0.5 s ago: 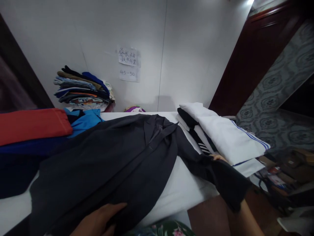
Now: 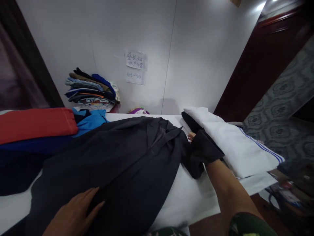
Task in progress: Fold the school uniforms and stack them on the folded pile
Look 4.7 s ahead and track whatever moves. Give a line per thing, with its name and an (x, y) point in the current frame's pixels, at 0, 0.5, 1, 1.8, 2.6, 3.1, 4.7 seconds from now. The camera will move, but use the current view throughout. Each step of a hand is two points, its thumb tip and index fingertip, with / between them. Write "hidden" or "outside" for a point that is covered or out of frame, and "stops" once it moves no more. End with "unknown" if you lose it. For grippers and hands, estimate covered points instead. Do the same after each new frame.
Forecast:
dark gray uniform blazer: (120, 167) (123, 166) (128, 161) (132, 165) (129, 169) (126, 168) (123, 166)
right hand: (196, 134)/(192, 133) (186, 131)/(186, 131) (181, 143)/(180, 136) (183, 166)/(173, 157) (150, 165)/(143, 161) (144, 164)/(140, 162) (167, 143)/(162, 136)

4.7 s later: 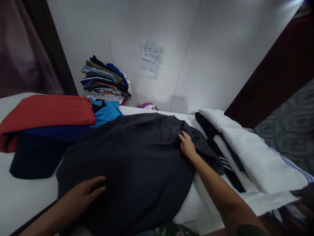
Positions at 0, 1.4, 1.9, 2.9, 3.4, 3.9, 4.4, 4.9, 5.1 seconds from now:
dark gray uniform blazer: (137, 161) (145, 162) (141, 162) (121, 164) (123, 164) (125, 164) (126, 168) (135, 171) (142, 168)
right hand: (181, 143)/(177, 135) (164, 134)/(165, 130) (160, 137)/(161, 132) unknown

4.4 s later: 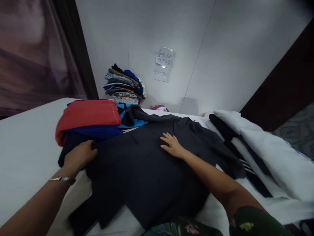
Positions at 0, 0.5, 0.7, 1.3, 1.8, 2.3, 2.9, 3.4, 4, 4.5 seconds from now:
dark gray uniform blazer: (152, 164) (161, 167) (169, 164) (176, 166) (165, 169) (159, 162) (163, 150) (160, 147) (169, 148) (169, 150)
left hand: (98, 147)/(95, 143) (113, 184)/(113, 182) (120, 194)/(117, 189) (116, 194)/(112, 194) (116, 184)/(105, 177) (140, 185)/(142, 177) (178, 160)/(174, 150) (183, 152)/(179, 145) (185, 127)/(185, 124) (190, 137)/(192, 136)
right hand: (162, 145)/(160, 137) (171, 161)/(168, 153) (164, 200)/(157, 187) outside/(152, 221) (193, 209)/(183, 192) (231, 159)/(235, 149) (228, 145)/(224, 138) (194, 127)/(194, 123) (200, 124)/(199, 124) (199, 127)/(202, 123)

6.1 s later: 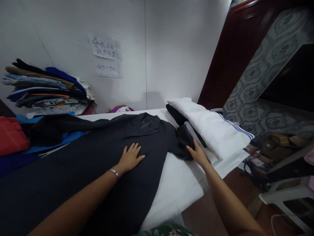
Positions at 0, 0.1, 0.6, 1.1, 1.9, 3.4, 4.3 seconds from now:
dark gray uniform blazer: (103, 161) (102, 162) (103, 168) (109, 169) (91, 181) (92, 187) (69, 178)
left hand: (143, 156)/(141, 148) (144, 156)/(142, 149) (159, 159)/(160, 153) (142, 162)/(151, 165) (164, 192)/(167, 185) outside/(133, 222) (74, 208)/(86, 201)
right hand: (188, 146)/(191, 138) (187, 145)/(188, 140) (199, 139)/(194, 133) (178, 179)/(170, 170) (175, 174)/(184, 149) (224, 149)/(220, 141) unknown

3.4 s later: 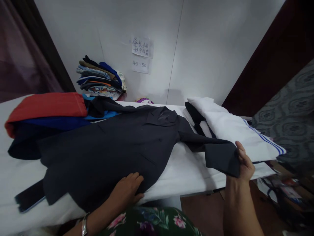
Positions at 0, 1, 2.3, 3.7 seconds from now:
dark gray uniform blazer: (120, 147) (106, 140) (115, 140) (121, 140)
left hand: (138, 195)/(142, 185) (107, 160)/(113, 159) (100, 156)/(101, 156) (127, 120)/(133, 117)

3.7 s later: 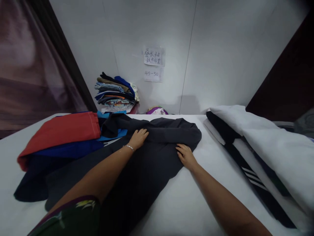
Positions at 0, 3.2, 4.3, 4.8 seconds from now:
dark gray uniform blazer: (137, 164) (150, 165) (150, 183) (143, 197)
left hand: (143, 138)/(150, 134) (189, 209)/(182, 190) outside outside/(120, 214)
right hand: (179, 152)/(174, 147) (201, 135)/(204, 131) outside outside

